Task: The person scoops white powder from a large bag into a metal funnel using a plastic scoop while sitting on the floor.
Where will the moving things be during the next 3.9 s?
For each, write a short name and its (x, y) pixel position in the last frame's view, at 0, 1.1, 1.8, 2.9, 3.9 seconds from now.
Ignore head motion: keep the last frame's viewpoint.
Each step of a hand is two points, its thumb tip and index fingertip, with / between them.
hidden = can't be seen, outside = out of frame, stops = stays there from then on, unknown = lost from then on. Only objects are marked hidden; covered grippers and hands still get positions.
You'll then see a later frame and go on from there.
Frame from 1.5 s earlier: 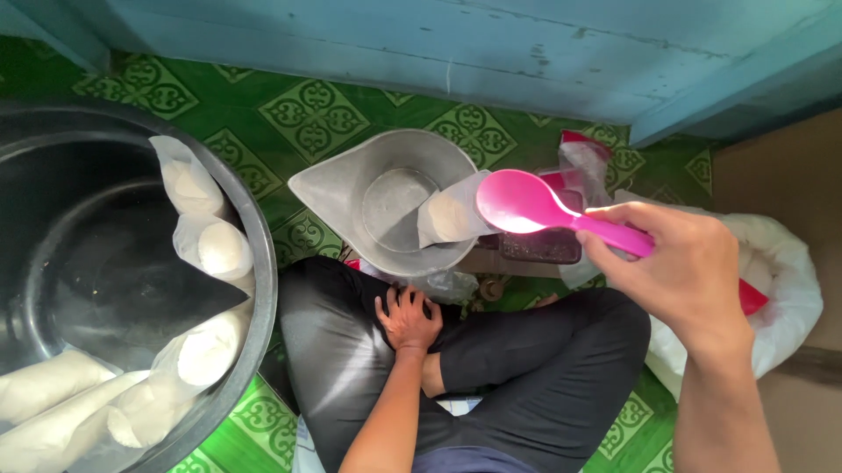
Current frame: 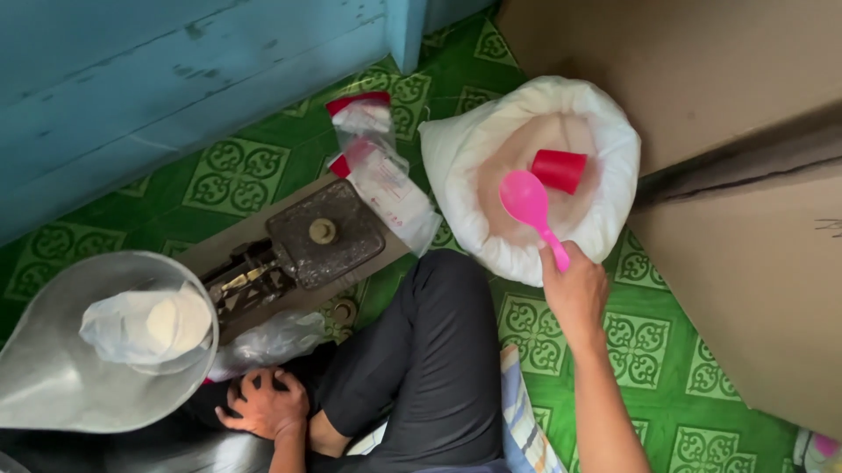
pink plastic scoop: (531, 210) (515, 193) (511, 212) (512, 211) (523, 211)
right hand: (544, 249)/(555, 257) (524, 232)/(516, 234) (532, 250)/(514, 262) (529, 255)/(516, 271) (542, 255)/(531, 272)

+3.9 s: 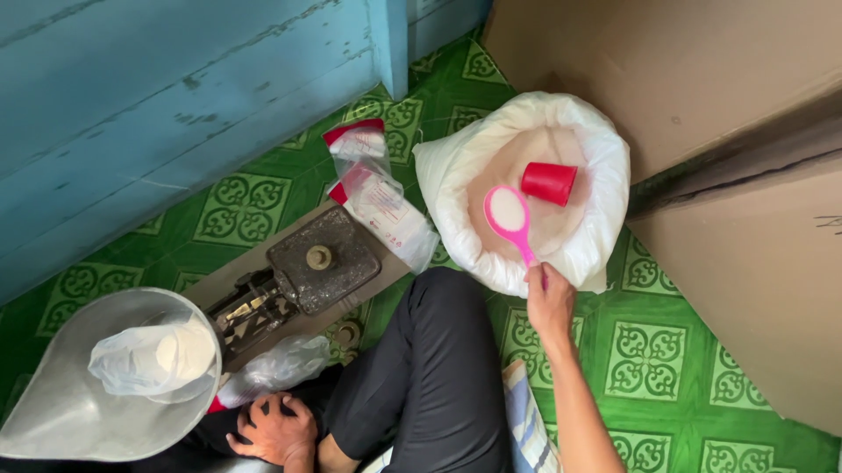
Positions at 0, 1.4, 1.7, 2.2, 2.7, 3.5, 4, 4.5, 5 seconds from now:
pink plastic scoop: (513, 225) (93, 413) (82, 426) (41, 452) (42, 455) (48, 452) (40, 454) (54, 443) (48, 448)
right hand: (535, 267)/(525, 284) (130, 417)/(122, 387) (106, 431)/(102, 396) (63, 454)/(43, 427) (61, 458)/(46, 433) (70, 456)/(55, 434) (62, 459)/(47, 438) (77, 452)/(67, 424) (72, 454)/(57, 428)

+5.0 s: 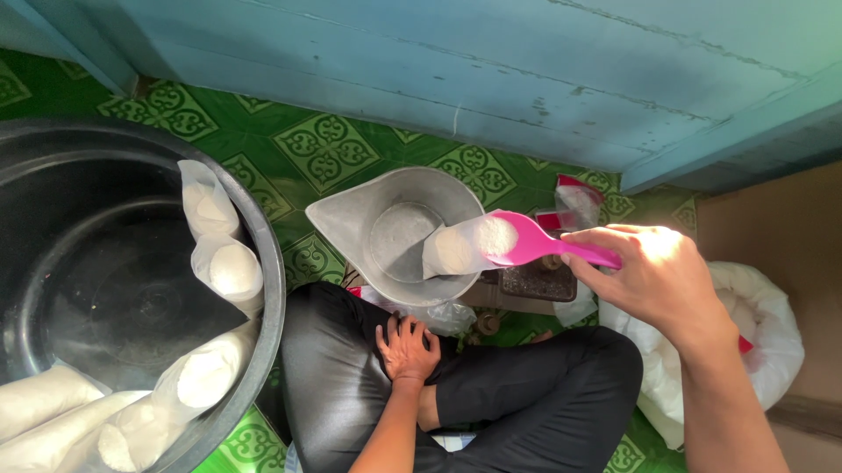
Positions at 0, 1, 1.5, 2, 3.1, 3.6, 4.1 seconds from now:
pink plastic scoop: (530, 242) (528, 240) (530, 240) (532, 237) (501, 245) (493, 247) (523, 243)
right hand: (576, 260)/(573, 238) (575, 258)/(572, 237) (575, 257)/(576, 238) (579, 252)/(578, 232) (534, 260)/(536, 239) (521, 255)/(520, 248) (555, 250)/(563, 242)

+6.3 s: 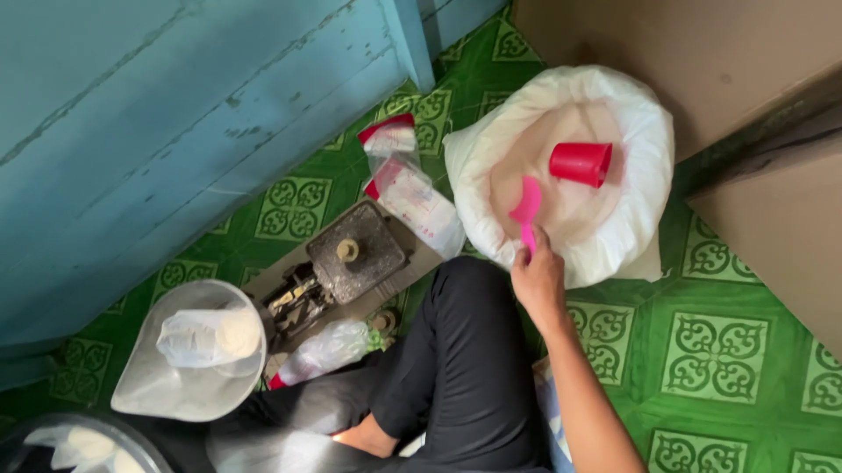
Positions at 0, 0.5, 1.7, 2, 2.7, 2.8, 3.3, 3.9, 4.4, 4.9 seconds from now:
pink plastic scoop: (528, 210) (533, 213) (532, 200) (528, 196) (517, 198) (497, 197) (295, 274) (160, 336) (157, 346) (113, 373)
right hand: (525, 248)/(531, 223) (534, 262)/(544, 234) (538, 244)/(539, 232) (534, 241)/(536, 227) (541, 253)/(540, 244) (530, 251)/(530, 243) (331, 289)/(347, 276) (184, 334)/(166, 308) (177, 344)/(172, 321) (126, 360)/(115, 347)

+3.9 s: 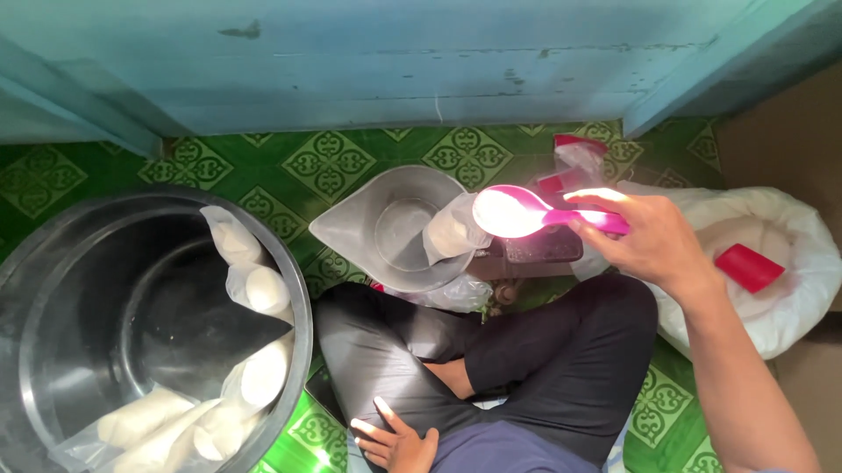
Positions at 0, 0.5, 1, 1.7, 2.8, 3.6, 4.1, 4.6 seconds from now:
pink plastic scoop: (534, 215) (509, 220) (490, 222) stops
right hand: (579, 227)/(574, 199) (553, 231)/(552, 210) (527, 219)/(526, 204) (530, 224)/(532, 209) (535, 230)/(535, 211) (533, 235)/(531, 212) (529, 231)/(531, 211) (525, 233)/(526, 213)

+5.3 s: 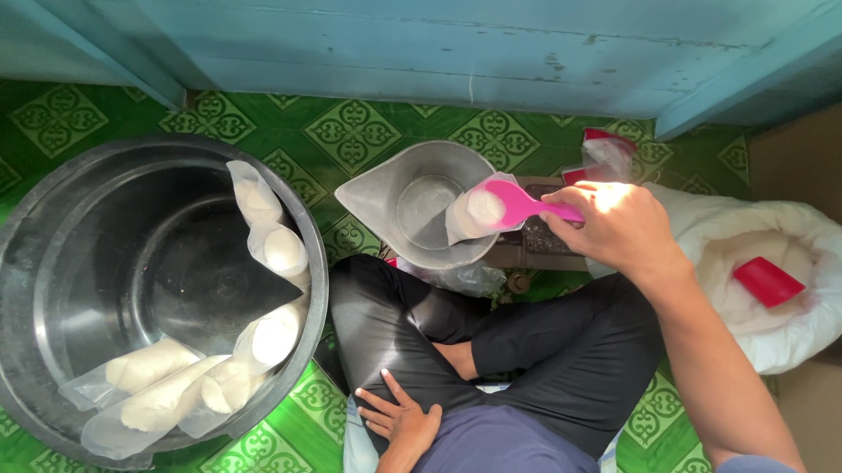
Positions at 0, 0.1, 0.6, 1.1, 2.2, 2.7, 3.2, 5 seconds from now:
pink plastic scoop: (517, 206) (517, 206) (526, 201) (535, 198) (530, 201) (525, 199) (547, 201) (785, 288)
right hand: (555, 212)/(558, 195) (554, 211)/(558, 195) (560, 210)/(563, 191) (564, 209)/(571, 191) (563, 215)/(566, 195) (560, 219)/(556, 198) (581, 226)/(586, 205) (783, 327)/(783, 311)

